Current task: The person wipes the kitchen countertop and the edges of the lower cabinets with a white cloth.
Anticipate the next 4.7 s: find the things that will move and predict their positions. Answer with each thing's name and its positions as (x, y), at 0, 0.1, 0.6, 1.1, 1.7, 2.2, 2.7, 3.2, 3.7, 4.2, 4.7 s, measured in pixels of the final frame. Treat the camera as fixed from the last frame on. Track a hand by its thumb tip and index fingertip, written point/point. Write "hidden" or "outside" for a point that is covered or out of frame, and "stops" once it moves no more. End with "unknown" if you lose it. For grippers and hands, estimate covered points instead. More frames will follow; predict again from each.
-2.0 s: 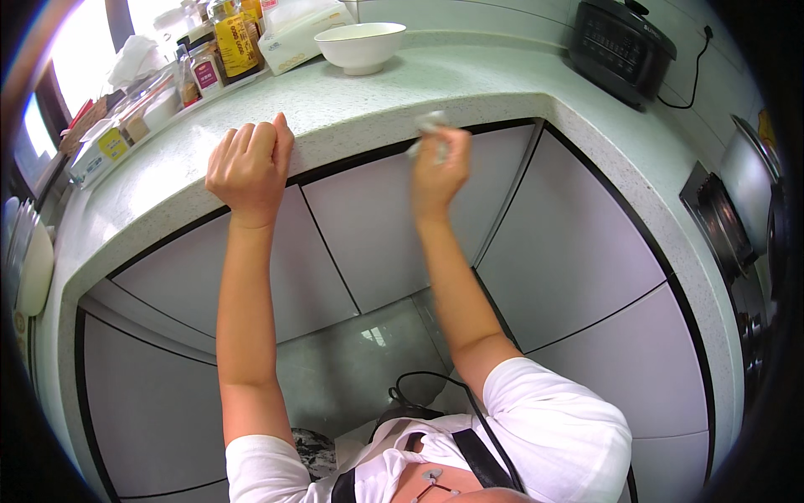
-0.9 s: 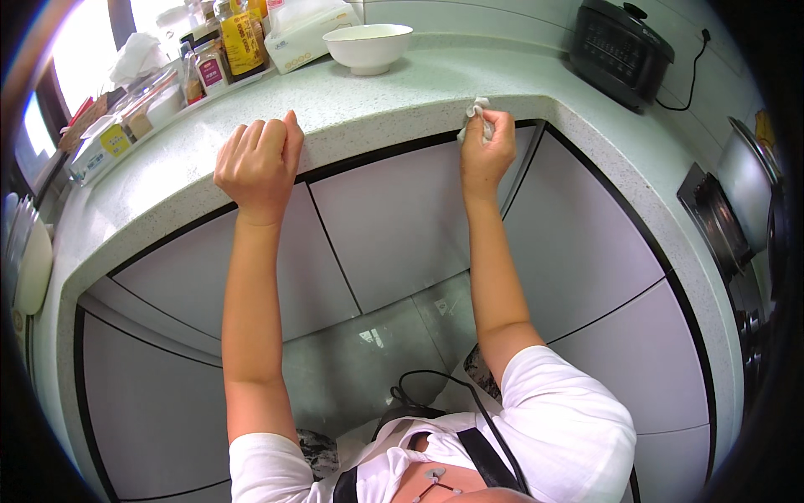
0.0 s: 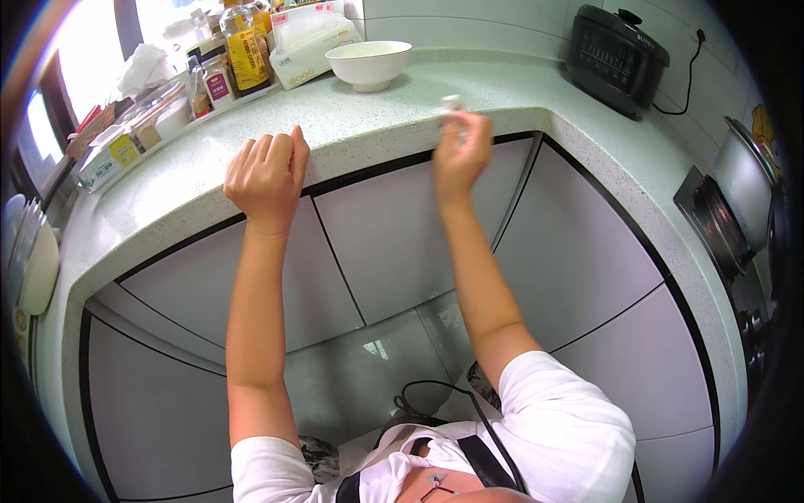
white cloth: (451, 111) (403, 124) (427, 96) (167, 211) (176, 233) (322, 154) (130, 246) (208, 181) (100, 269) (102, 273) (67, 308)
left hand: (295, 124)/(283, 160) (298, 124)/(286, 159) (210, 173)/(208, 210) (69, 330)/(88, 356) (65, 309)/(76, 336) (68, 307)/(78, 334) (71, 307)/(78, 332) (62, 332)/(73, 358) (56, 373)/(71, 401) (64, 374)/(76, 402) (64, 377)/(77, 405)
right hand: (451, 116)/(457, 118) (397, 129)/(404, 130) (428, 97)/(433, 97) (142, 246)/(130, 236) (190, 229)/(178, 231) (319, 186)/(310, 187) (142, 274)/(133, 270) (214, 212)/(199, 210) (111, 258)/(102, 264) (110, 268)/(104, 272) (77, 304)/(65, 302)

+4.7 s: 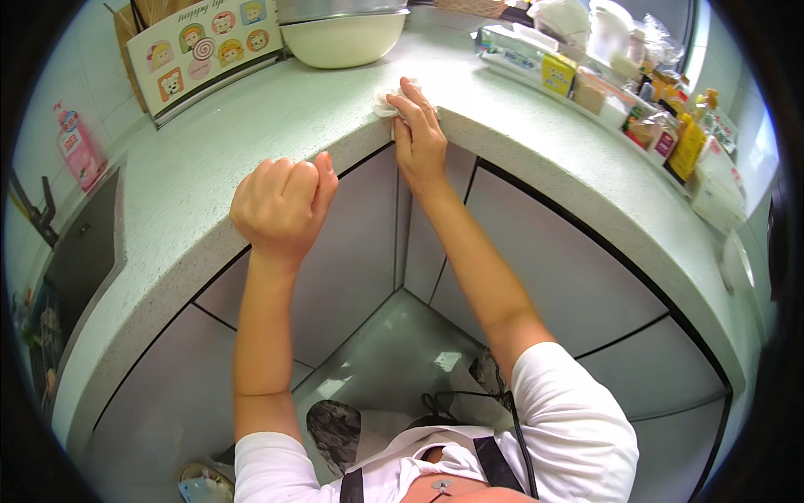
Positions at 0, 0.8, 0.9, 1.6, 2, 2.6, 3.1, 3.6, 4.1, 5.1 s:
white cloth: (387, 104) (387, 114) (387, 116) (316, 229) (387, 114) (386, 135) (277, 213) (385, 143) (349, 164) (427, 118)
left hand: (321, 153)/(301, 195) (276, 119)/(261, 168) (281, 116)/(265, 165) (273, 91)/(263, 143) (183, 132)/(180, 193) (139, 173)/(143, 227) (154, 171)/(153, 222) (144, 177)/(143, 225) (161, 173)/(158, 220) (234, 134)/(228, 170)
right hand: (403, 117)/(394, 100) (389, 127)/(388, 109) (393, 127)/(392, 108) (323, 231)/(314, 223) (381, 123)/(380, 105) (373, 141)/(381, 113) (275, 212)/(273, 204) (378, 139)/(385, 131) (338, 162)/(345, 154) (423, 118)/(429, 103)

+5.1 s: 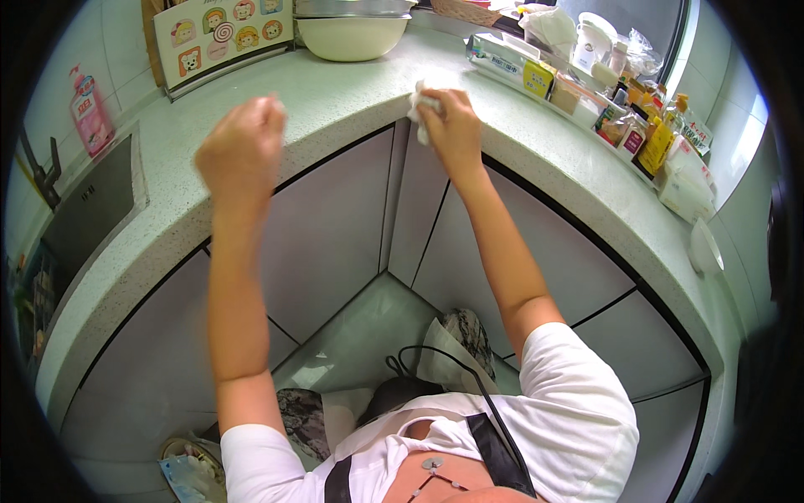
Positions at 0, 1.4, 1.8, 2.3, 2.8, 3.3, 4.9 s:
white cloth: (422, 107) (401, 122) (381, 128) (398, 123) (381, 130) (381, 126) (433, 99)
left hand: (266, 100)/(255, 131) (299, 95)/(281, 126) (295, 97)/(276, 129) (301, 96)/(283, 126) (304, 96)/(287, 124) stops
right hand: (419, 107)/(425, 94) (402, 103)/(407, 102) (383, 111)/(386, 113) (399, 107)/(404, 106) (385, 111)/(390, 112) (385, 106)/(390, 108) (429, 88)/(433, 86)

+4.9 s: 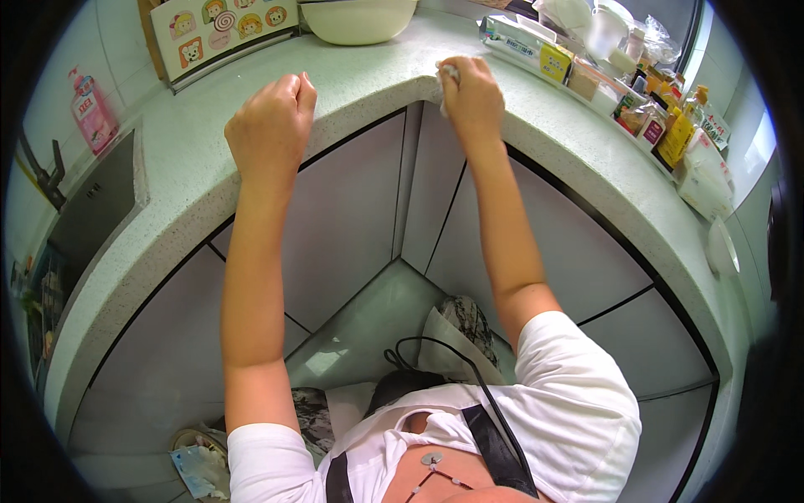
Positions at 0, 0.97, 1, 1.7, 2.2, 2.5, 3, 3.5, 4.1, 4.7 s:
white cloth: (446, 82) (441, 57) (451, 55) (441, 91) (465, 61) (446, 78) (415, 76) (421, 73) (433, 68) (422, 75)
right hand: (441, 71)/(445, 68) (453, 58)/(453, 55) (459, 55)/(459, 52) (454, 99)/(452, 93) (461, 76)/(461, 52) (452, 90)/(440, 66) (417, 87)/(420, 72) (426, 78)/(428, 74) (429, 78)/(428, 62) (431, 81)/(426, 74)

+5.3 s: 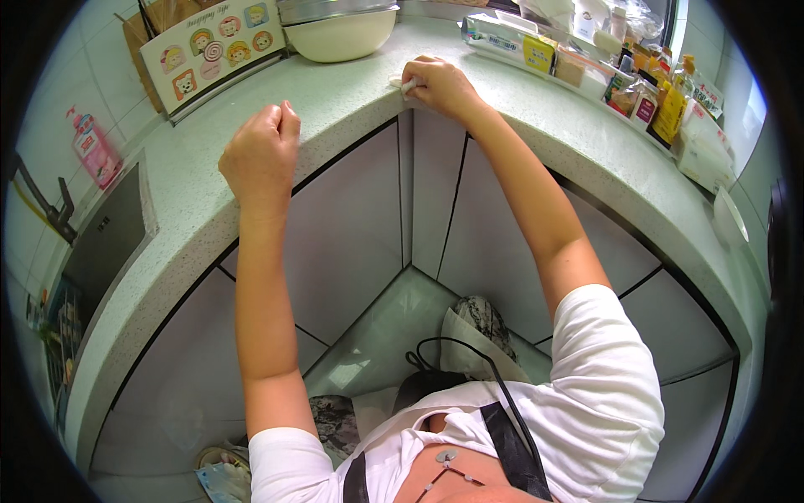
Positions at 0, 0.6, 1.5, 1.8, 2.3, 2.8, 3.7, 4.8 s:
white cloth: (408, 84) (405, 69) (410, 96) (393, 95) (403, 102) (374, 123) (137, 275) (160, 296)
left hand: (287, 106)/(277, 134) (287, 109)/(278, 137) (289, 109)/(278, 139) (297, 109)/(285, 138) (291, 107)/(280, 134) (291, 108)/(279, 128) (68, 314)/(93, 343) (78, 307)/(100, 335)
right hand: (408, 89)/(408, 79) (412, 86)/(410, 70) (409, 109)/(411, 89) (401, 104)/(394, 90) (403, 114)/(397, 100) (390, 139)/(378, 126) (148, 319)/(128, 321) (176, 329)/(172, 331)

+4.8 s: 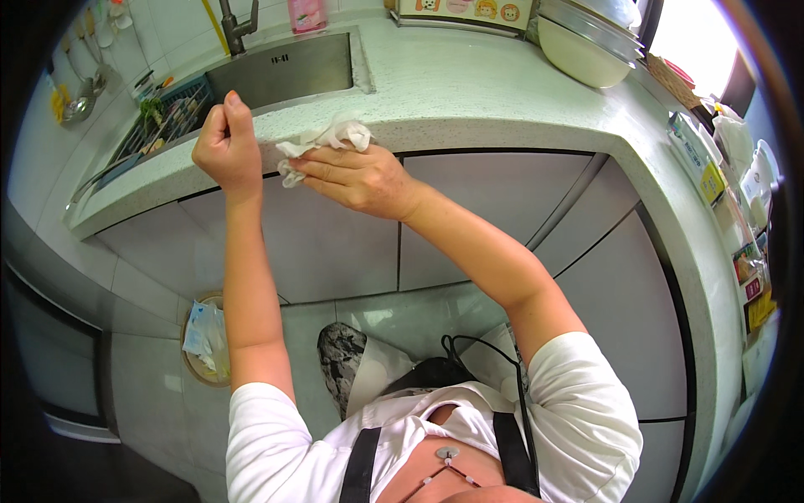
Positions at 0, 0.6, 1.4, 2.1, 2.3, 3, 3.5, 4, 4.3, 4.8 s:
white cloth: (327, 142) (548, 117) (390, 169) (479, 127) (484, 125) (505, 113) (397, 101) (140, 180) (131, 184) (196, 144)
left hand: (234, 93)/(235, 131) (238, 96)/(234, 133) (225, 99)/(226, 131) (230, 94)/(225, 127) (234, 92)/(227, 125) (265, 85)/(259, 121) (271, 94)/(263, 130) (109, 223)/(113, 215) (125, 219)/(105, 203) (150, 201)/(127, 177)
right hand: (319, 178)/(313, 177) (547, 134)/(548, 112) (393, 152)/(382, 140) (481, 122)/(483, 97) (490, 114)/(491, 93) (504, 132)/(501, 98) (411, 113)/(398, 90) (142, 187)/(125, 183) (137, 172)/(121, 157) (216, 167)/(188, 145)

